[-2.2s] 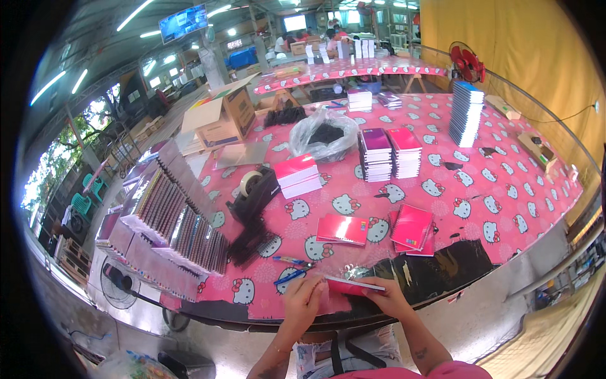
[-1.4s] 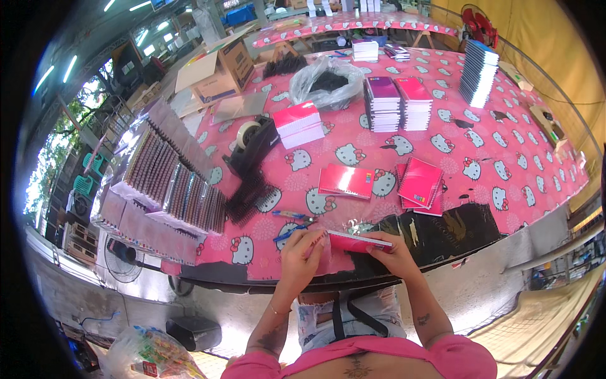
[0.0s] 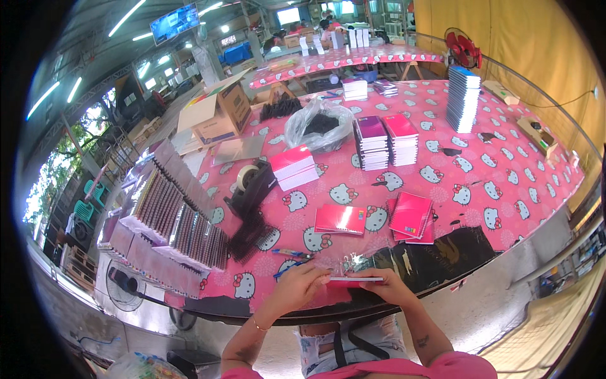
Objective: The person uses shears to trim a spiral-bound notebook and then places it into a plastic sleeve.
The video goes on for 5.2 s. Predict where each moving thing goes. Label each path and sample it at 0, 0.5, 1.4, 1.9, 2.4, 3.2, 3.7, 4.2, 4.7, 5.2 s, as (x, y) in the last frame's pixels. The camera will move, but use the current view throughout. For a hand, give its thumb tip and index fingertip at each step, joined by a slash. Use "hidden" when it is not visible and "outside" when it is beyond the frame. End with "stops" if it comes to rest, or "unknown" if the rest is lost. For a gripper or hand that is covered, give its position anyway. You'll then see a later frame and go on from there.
pink spiral notebook: (354, 280) (352, 283) (358, 285) (358, 287) (359, 281) (360, 279) (358, 282) (362, 284) (360, 279) (374, 256)
left hand: (327, 283)/(326, 271) (342, 284)/(327, 262) (357, 294)/(337, 259) (363, 299)/(343, 261) (367, 301)/(353, 265) (357, 285)/(353, 264) (359, 281)/(360, 269) (360, 283)/(358, 273) (354, 279)/(356, 267) (315, 267)/(310, 248)
right hand: (361, 285)/(352, 275) (357, 286)/(352, 274) (358, 288)/(354, 272) (353, 291)/(347, 278) (354, 285)/(349, 275) (352, 283)/(348, 273) (356, 287)/(353, 273) (368, 282)/(372, 277) (369, 276)/(369, 267) (382, 284)/(374, 271)

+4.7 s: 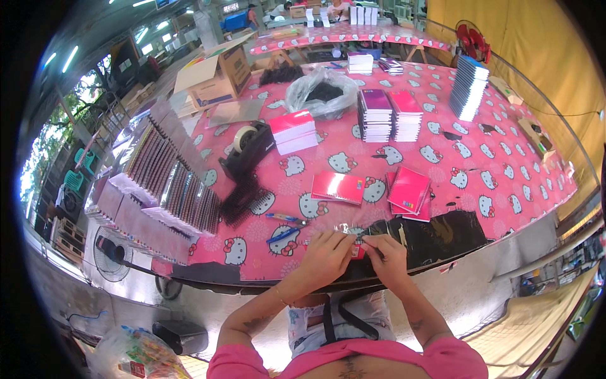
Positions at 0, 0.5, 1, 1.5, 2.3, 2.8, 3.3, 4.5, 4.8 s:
pink spiral notebook: (355, 250) (370, 228) (362, 240) (367, 249) (375, 247) (359, 241) stops
blue-handled cutting pliers: (289, 226) (289, 226) (290, 232) (297, 210) (282, 204) (287, 206) (290, 208) (288, 232) (288, 232)
left hand: (351, 249)/(354, 237) (310, 235)/(306, 214) (294, 238)/(292, 218) (305, 215)/(297, 200) (285, 206)/(291, 208) (289, 204)/(297, 206) (293, 206)/(299, 209) unknown
right hand: (365, 248)/(366, 239) (377, 257)/(370, 243) (371, 265)/(367, 247) (336, 234)/(333, 222) (343, 232)/(336, 219) (411, 232)/(440, 211) (455, 224)/(492, 180) unknown

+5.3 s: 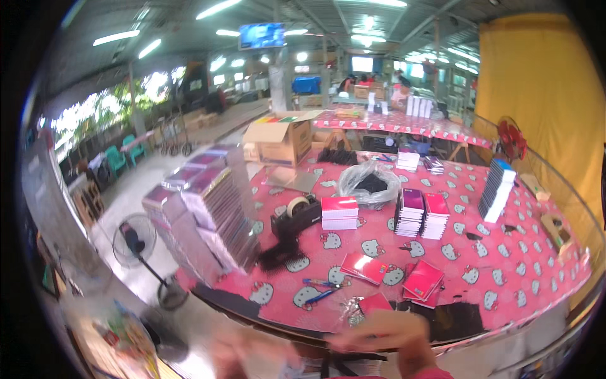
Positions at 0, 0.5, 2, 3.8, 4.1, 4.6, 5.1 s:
pink spiral notebook: (376, 306) (381, 308) (381, 317) (374, 311) stops
blue-handled cutting pliers: (323, 289) (328, 285) (351, 319) (316, 288) stops
left hand: (259, 329)/(251, 322) (338, 314)/(336, 292) (350, 308)/(352, 318) (324, 297)/(321, 283) (330, 296)/(327, 282) stops
right hand: (359, 352)/(331, 335) (368, 323)/(370, 306) (360, 292)/(361, 292) outside outside outside unknown

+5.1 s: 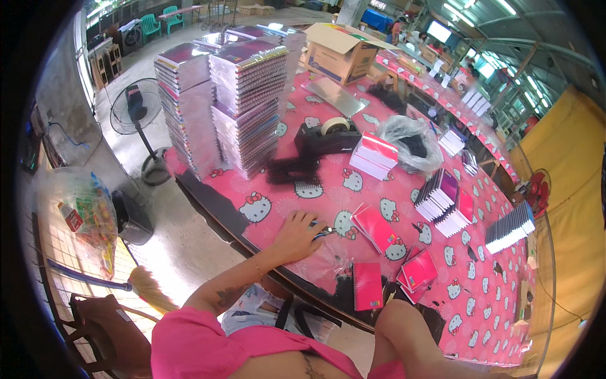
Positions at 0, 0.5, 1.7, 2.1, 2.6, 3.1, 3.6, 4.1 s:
pink spiral notebook: (367, 286) (367, 286) (377, 283) (422, 287) (424, 275) stops
pink spiral notebook: (375, 227) (375, 227) (375, 227) (372, 227) (382, 246) (362, 270) (358, 267) (355, 274)
left hand: (321, 241)/(326, 225) (322, 240)/(326, 226) (362, 240)/(375, 224) (357, 237)/(369, 230) (364, 246)/(380, 238) (310, 182)/(308, 174) (302, 197)/(302, 185) (323, 203)/(326, 190)

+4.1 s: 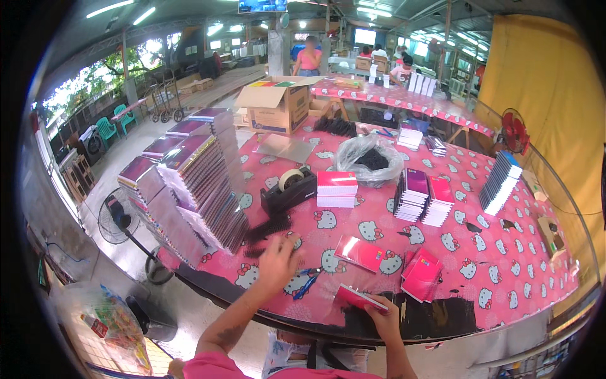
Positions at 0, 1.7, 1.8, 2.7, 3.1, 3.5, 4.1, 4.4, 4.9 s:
left hand: (300, 253)/(298, 241) (344, 295)/(346, 279) (347, 297)/(347, 276) (356, 322)/(354, 289) (366, 330)/(369, 295) (372, 321)/(376, 287) (363, 330)/(367, 297) (364, 306)/(369, 292) (365, 309)/(368, 300)
right hand: (365, 307)/(367, 298) (364, 309)/(364, 300) (364, 308)/(364, 299) (359, 305)/(360, 293) (363, 307)/(366, 292) (365, 304)/(367, 293) (357, 310)/(355, 299) (361, 310)/(362, 298) (377, 306)/(379, 304)

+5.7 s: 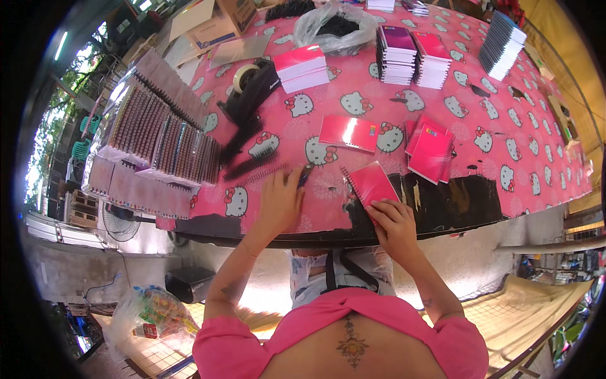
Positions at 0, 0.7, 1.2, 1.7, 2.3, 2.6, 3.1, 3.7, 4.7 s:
pink spiral notebook: (374, 189) (374, 191) (376, 190) (374, 190) (375, 189) (405, 161) (429, 148) stops
pink unbound notebook: (349, 133) (349, 133) (349, 133) (349, 133) (349, 133) (349, 133) (349, 133) (354, 133) (380, 195)
blue-handled cutting pliers: (302, 179) (335, 202) (333, 201) (334, 203) (327, 196) (316, 205) stops
left hand: (307, 190)/(300, 167) (334, 181)/(341, 195) (336, 182)/(340, 196) (334, 182)/(338, 197) (327, 201)/(330, 186) (321, 175)/(325, 166) (296, 93)/(295, 78) (347, 147)/(349, 136) (282, 174)/(284, 161)
right hand: (378, 223)/(371, 208) (376, 224)/(370, 208) (376, 224)/(370, 209) (378, 224)/(370, 208) (379, 221)/(372, 206) (411, 190)/(414, 169) (375, 207)/(376, 193) (373, 206)/(373, 195) (388, 200)/(394, 193)

